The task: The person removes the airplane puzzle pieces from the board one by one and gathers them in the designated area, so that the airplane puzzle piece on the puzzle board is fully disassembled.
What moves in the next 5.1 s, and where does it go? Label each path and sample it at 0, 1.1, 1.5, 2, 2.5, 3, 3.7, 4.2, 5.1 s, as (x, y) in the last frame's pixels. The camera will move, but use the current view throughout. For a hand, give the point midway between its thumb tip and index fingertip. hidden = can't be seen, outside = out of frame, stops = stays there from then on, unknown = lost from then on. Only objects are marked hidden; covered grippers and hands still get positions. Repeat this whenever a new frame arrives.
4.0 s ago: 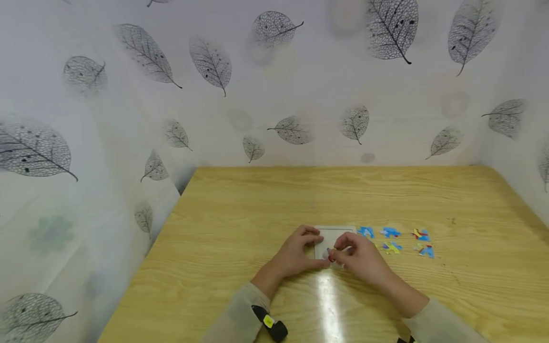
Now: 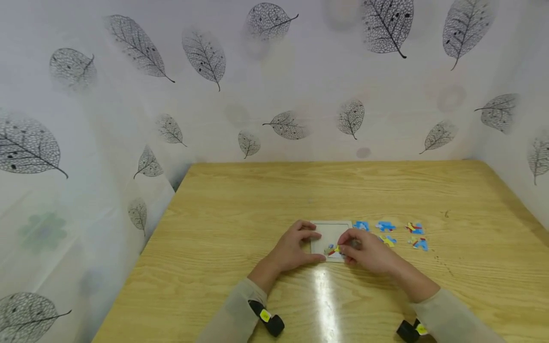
white puzzle piece with red and yellow pattern: (334, 252) (363, 250) (384, 255) (390, 257) (390, 257) hidden hidden hidden hidden
white puzzle piece with yellow wing: (346, 250) (346, 250) (346, 250) (346, 250) (346, 250) (346, 250) (345, 249) (345, 251) (359, 250)
right hand: (339, 248) (369, 247) (388, 252) (392, 257) (390, 255) (364, 246) (344, 250) (343, 252) (359, 247)

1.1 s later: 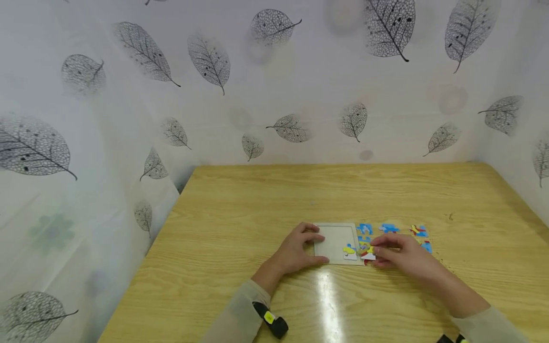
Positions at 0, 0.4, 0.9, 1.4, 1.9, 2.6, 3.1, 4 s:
white puzzle piece with red and yellow pattern: (366, 252) (388, 258) (393, 259) (393, 259) hidden hidden hidden hidden
white puzzle piece with yellow wing: (350, 252) (350, 252) (350, 252) (350, 252) (350, 252) (349, 251) (348, 252) (362, 252)
right hand: (372, 249) (391, 254) (396, 260) (394, 257) (368, 248) (348, 252) (347, 254) (363, 249)

